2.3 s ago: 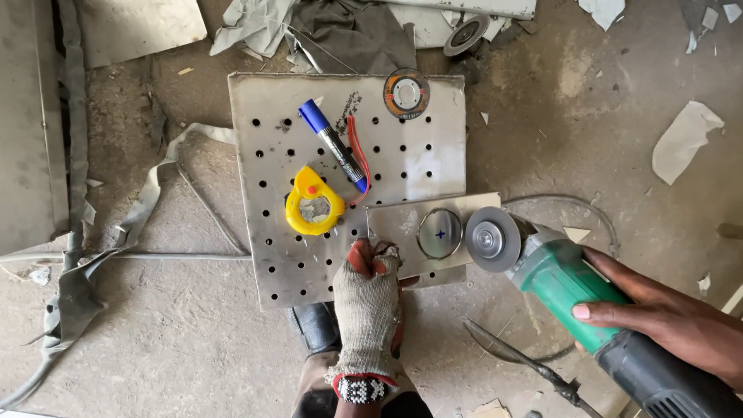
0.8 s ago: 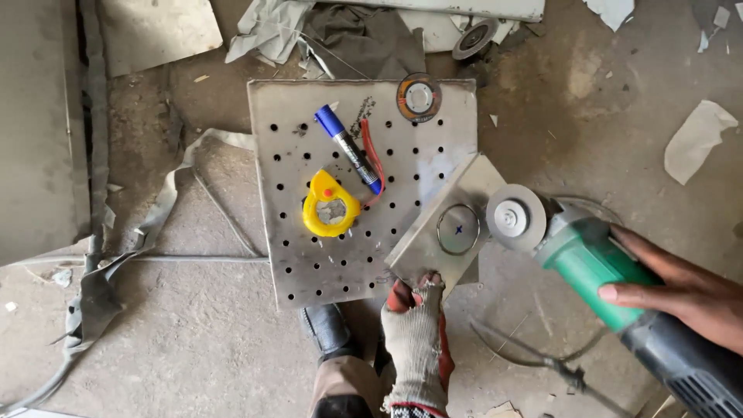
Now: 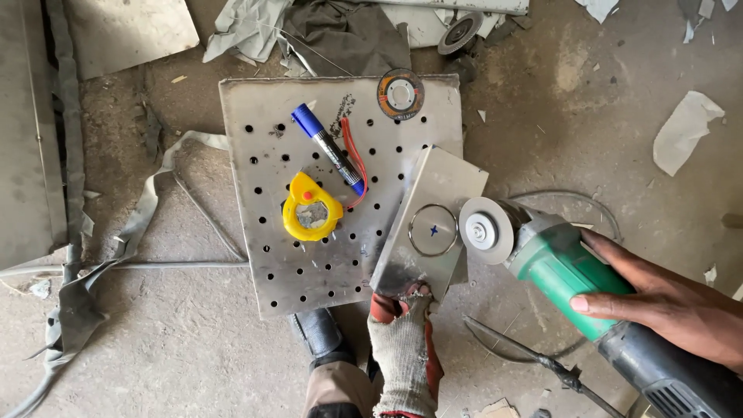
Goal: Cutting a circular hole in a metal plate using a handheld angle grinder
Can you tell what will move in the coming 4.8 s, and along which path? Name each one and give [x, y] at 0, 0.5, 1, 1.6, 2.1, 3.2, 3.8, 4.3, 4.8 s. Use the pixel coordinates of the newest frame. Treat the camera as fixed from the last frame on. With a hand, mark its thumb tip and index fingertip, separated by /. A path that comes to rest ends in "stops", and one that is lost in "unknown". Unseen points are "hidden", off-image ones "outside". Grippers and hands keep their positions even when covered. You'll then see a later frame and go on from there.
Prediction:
green and black angle grinder: hidden [564, 277] [563, 242] [561, 237] hidden [580, 302] [556, 290] [549, 273] [548, 233]
rectangular metal plate with marked circle: [431, 228] [430, 227] [428, 229] [415, 237] [431, 240] [426, 232] stops
left hand: [423, 287]/[409, 274] [419, 288]/[411, 282] [412, 290]/[400, 276] [417, 302]/[403, 297] [419, 287]/[390, 302] [431, 300]/[402, 274] [422, 297]/[397, 282] [420, 296]/[399, 282] [419, 302]/[402, 284]

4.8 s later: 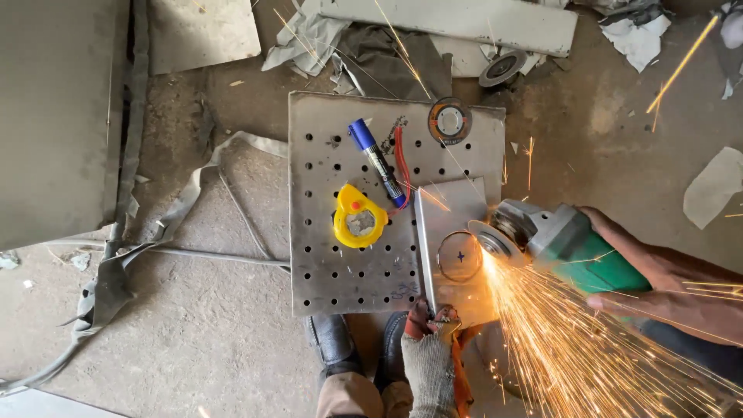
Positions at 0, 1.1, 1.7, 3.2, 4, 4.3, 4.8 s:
green and black angle grinder: [592, 265] [603, 320] [606, 291] [622, 345] [586, 325] [586, 322] [590, 291]
rectangular metal plate with marked circle: [457, 253] [463, 254] [461, 255] [435, 260] [446, 255] stops
left hand: [450, 318]/[433, 298] [483, 310]/[452, 292] [466, 317]/[450, 302] [416, 291]/[403, 278] [406, 278]/[403, 263] [409, 280]/[405, 263] [401, 285]/[399, 265]
right hand: [581, 294]/[584, 201] [613, 335]/[618, 258] [600, 311]/[608, 231] [645, 353]/[634, 272] [587, 347]/[583, 257] [573, 343]/[573, 245] [586, 321]/[579, 224]

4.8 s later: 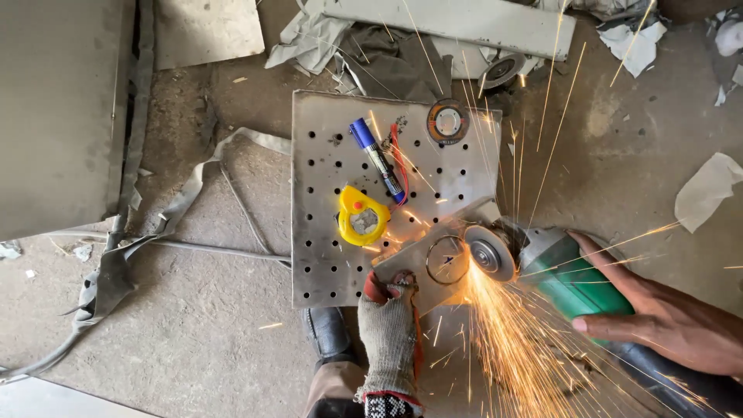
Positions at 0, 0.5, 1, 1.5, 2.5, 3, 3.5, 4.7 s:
green and black angle grinder: [580, 290] [580, 262] [639, 325] [671, 318] [694, 332] [649, 332] [667, 334] [582, 321]
rectangular metal plate with marked circle: [443, 258] [446, 269] [472, 267] [475, 233] [475, 233] [475, 233] [494, 232] [443, 239]
left hand: [402, 282]/[401, 263] [397, 286]/[402, 269] [456, 229]/[455, 228] [478, 262]/[471, 230] [483, 300]/[411, 282] [520, 190]/[518, 128] [526, 173]/[495, 132] [398, 242]/[399, 248]
right hand: [576, 318]/[572, 227] [568, 298]/[547, 204] [644, 355]/[630, 256] [662, 354]/[647, 262] [696, 361]/[668, 280] [665, 352]/[647, 285] [683, 356]/[668, 297] [595, 330]/[588, 262]

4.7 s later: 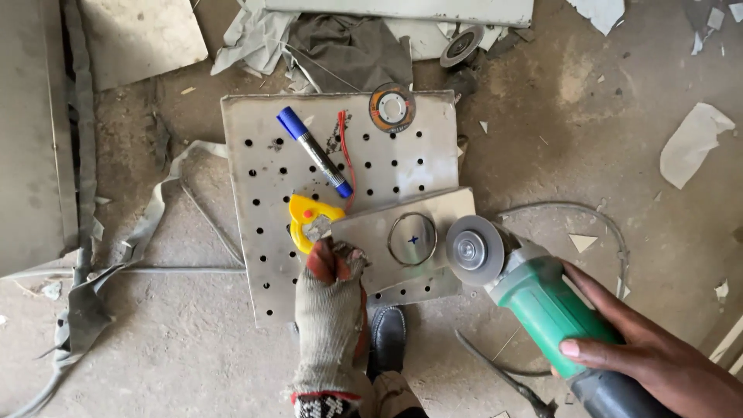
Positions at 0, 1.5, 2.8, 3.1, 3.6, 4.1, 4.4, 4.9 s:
green and black angle grinder: [555, 316] [557, 277] [603, 298] [604, 304] [598, 315] [556, 319] [551, 310] [550, 294]
rectangular metal plate with marked circle: [406, 239] [415, 240] [407, 247] [391, 233] [356, 215] [406, 233] [406, 231] [401, 228]
left hand: [353, 251]/[355, 257] [378, 269]/[378, 259] [379, 264]/[373, 256] [375, 291]/[351, 246] [322, 246]/[283, 240] [364, 242]/[351, 210] [365, 239]/[359, 210] [356, 242]/[348, 208]
right hand: [568, 327]/[558, 249] [558, 305]/[544, 206] [585, 342]/[566, 237] [592, 340]/[578, 238] [595, 348]/[578, 254] [569, 344]/[551, 265] [561, 334]/[545, 255] [549, 316]/[546, 223]

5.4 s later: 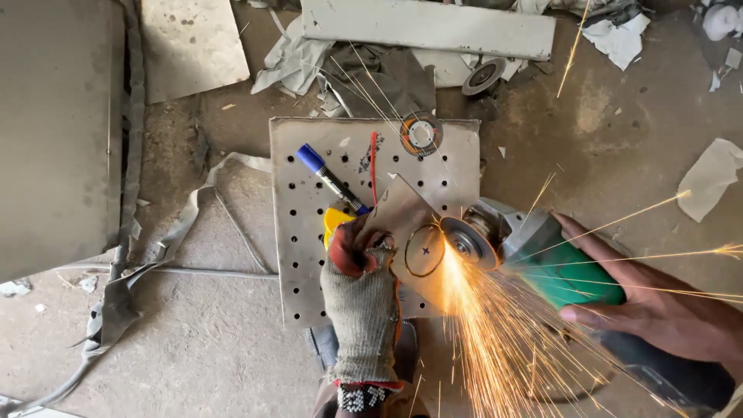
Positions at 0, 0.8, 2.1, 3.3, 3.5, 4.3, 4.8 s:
green and black angle grinder: [569, 276] [575, 320] [580, 305] [579, 328] [572, 327] [572, 291] [589, 311]
rectangular metal plate with marked circle: [419, 246] [433, 247] [443, 252] [437, 252] [438, 251] [431, 259] [425, 269]
left hand: [376, 254]/[376, 221] [398, 246]/[386, 233] [410, 257]/[390, 243] [402, 251]/[388, 243] [404, 256]/[385, 240] [398, 249]/[382, 240] [379, 235]/[391, 213]
right hand: [564, 307]/[558, 211] [569, 345]/[562, 241] [583, 333]/[578, 251] [601, 350]/[581, 274] [583, 343]/[569, 261] [576, 323]/[569, 234] [602, 335]/[590, 251]

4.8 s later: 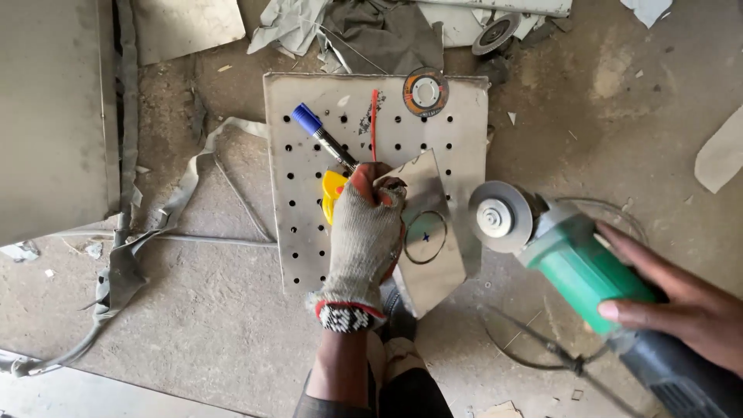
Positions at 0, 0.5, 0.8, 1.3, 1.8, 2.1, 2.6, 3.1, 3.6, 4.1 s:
green and black angle grinder: [592, 276] [625, 302] [629, 312] [599, 289] [585, 269] [584, 262] [592, 223] [603, 252] [589, 275] [597, 256]
rectangular metal plate with marked circle: [423, 233] [473, 204] [470, 195] [461, 203] [459, 199] [459, 199] [456, 200] [464, 205] stops
left hand: [376, 198]/[388, 175] [448, 159]/[476, 105] [461, 231]/[441, 185] [435, 242]/[416, 220] [436, 242]/[420, 228] [424, 238]/[417, 225] [414, 233]/[415, 228] [427, 243]/[421, 234] [429, 242]/[424, 232] [407, 232]/[425, 239]
right hand: [604, 301]/[597, 216] [642, 324]/[624, 252] [648, 330]/[636, 261] [613, 299]/[614, 236] [583, 279]/[592, 219] [592, 285]/[601, 221] [589, 245]/[598, 168] [601, 268]/[609, 198] [600, 290]/[610, 218] [594, 276]/[605, 197]

